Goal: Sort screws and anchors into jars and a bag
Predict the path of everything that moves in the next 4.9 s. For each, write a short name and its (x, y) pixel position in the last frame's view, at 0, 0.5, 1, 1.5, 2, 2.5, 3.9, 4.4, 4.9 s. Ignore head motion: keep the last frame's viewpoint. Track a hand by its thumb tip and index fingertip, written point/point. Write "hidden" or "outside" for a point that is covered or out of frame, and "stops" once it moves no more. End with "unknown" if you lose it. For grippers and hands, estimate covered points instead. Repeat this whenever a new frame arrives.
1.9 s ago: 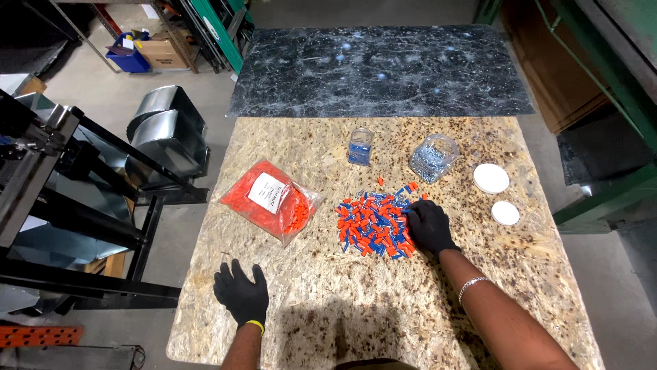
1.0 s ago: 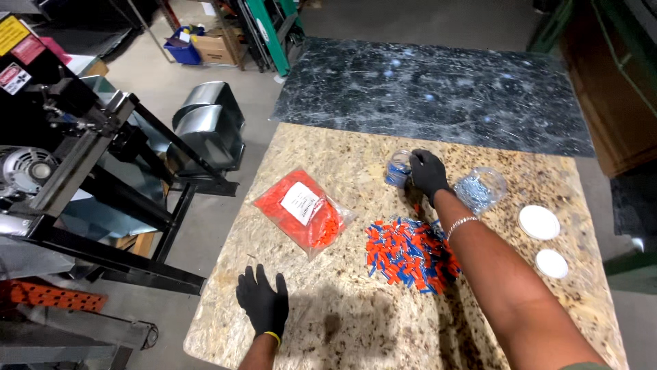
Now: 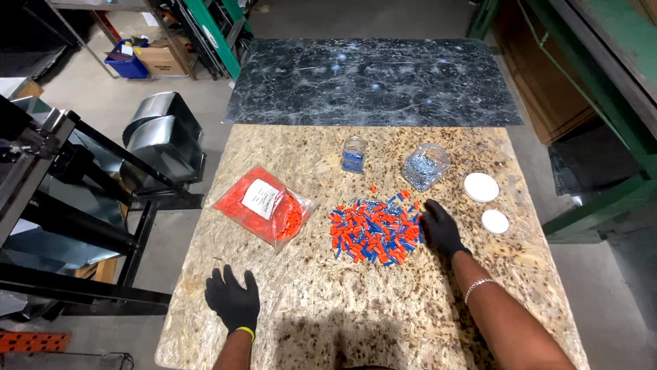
right hand: (428, 214)/(426, 203) (398, 206)/(406, 189) (399, 187)/(388, 185) (366, 181)/(364, 199) (405, 193)/(419, 207) (391, 205)/(387, 203) (437, 150)/(439, 142) (381, 196)/(382, 209) (354, 198)/(356, 193)

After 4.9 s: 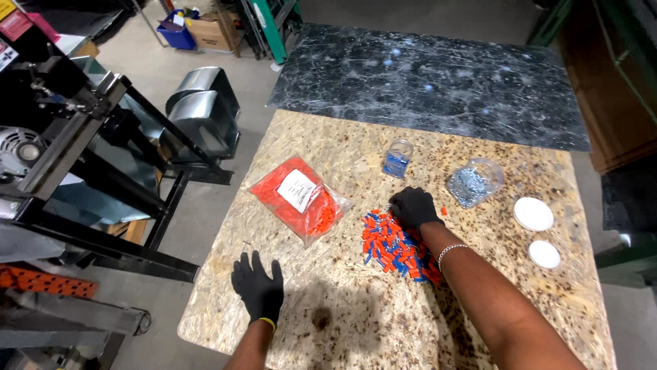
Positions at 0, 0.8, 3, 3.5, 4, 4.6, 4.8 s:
right hand: (389, 203)/(391, 199) (404, 212)/(396, 207) (479, 251)/(475, 243) (468, 250)/(468, 241) (438, 222)/(432, 216) (421, 219)/(423, 216) (426, 224)/(425, 211)

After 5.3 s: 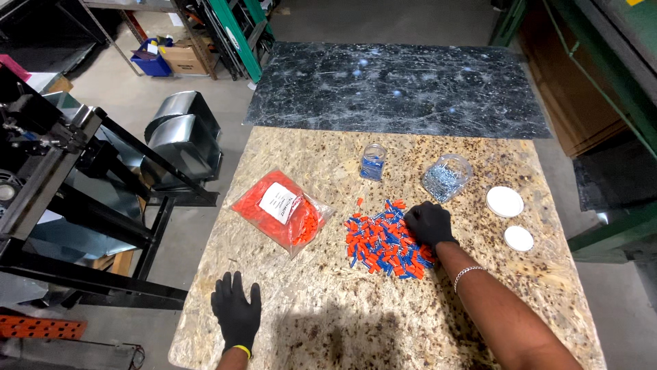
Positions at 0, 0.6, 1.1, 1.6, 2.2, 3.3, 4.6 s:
blue plastic anchor: hidden (399, 207) (393, 177) (377, 162) hidden hidden hidden
orange plastic anchor: (359, 201) (359, 201) (359, 201) (359, 201) (359, 201) (382, 194) hidden
right hand: (408, 214)/(418, 228) (403, 210)/(397, 208) (392, 176)/(390, 180) (387, 163)/(385, 160) (394, 193)/(393, 195) (388, 194)/(381, 194) (422, 198)/(417, 196)

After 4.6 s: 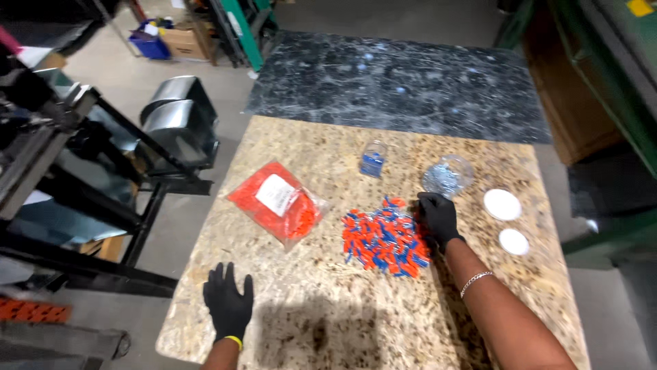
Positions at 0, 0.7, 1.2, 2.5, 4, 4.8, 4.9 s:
right hand: (421, 198)/(417, 195) (419, 220)/(415, 207) (421, 220)/(416, 220) (359, 197)/(356, 193) (412, 234)/(412, 240) (409, 231)/(411, 239) (415, 228)/(416, 239)

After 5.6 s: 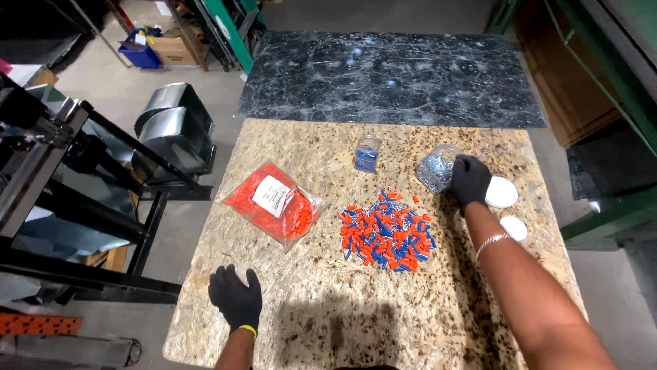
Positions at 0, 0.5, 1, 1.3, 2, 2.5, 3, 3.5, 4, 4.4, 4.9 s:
silver screw: hidden hidden hidden (378, 193) (462, 150) hidden hidden hidden hidden hidden hidden
right hand: (457, 162)/(451, 158) (382, 197)/(381, 199) (376, 198)/(382, 194) (372, 197)/(369, 196) (457, 151)/(458, 144) (379, 190)/(372, 183) (359, 213)/(360, 216) (416, 204)/(409, 201) (402, 202)/(400, 198) (400, 204)/(401, 206) (411, 199)/(407, 203)

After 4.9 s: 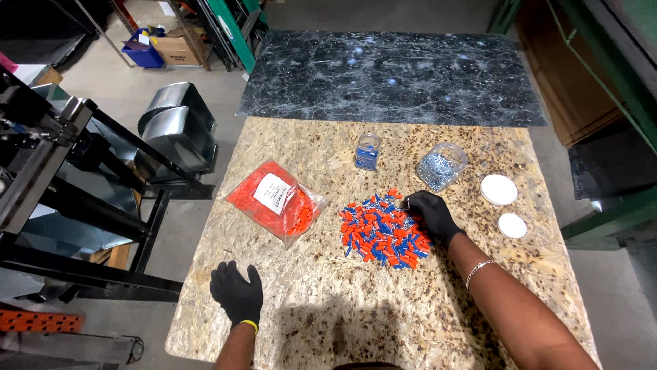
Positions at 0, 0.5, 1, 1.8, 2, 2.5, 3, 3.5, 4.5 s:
small bunch of silver screws: (407, 205) (451, 159) hidden hidden hidden hidden hidden hidden hidden
small bunch of silver screws: hidden hidden hidden hidden hidden (401, 212) (397, 203) (456, 150) hidden
right hand: (410, 199)/(406, 203) (453, 155)/(448, 163) (419, 172)/(419, 165) (409, 216)/(410, 218) (405, 213)/(408, 217) (402, 212)/(404, 219) (402, 200)/(396, 202) (460, 151)/(455, 143) (391, 201)/(389, 199)

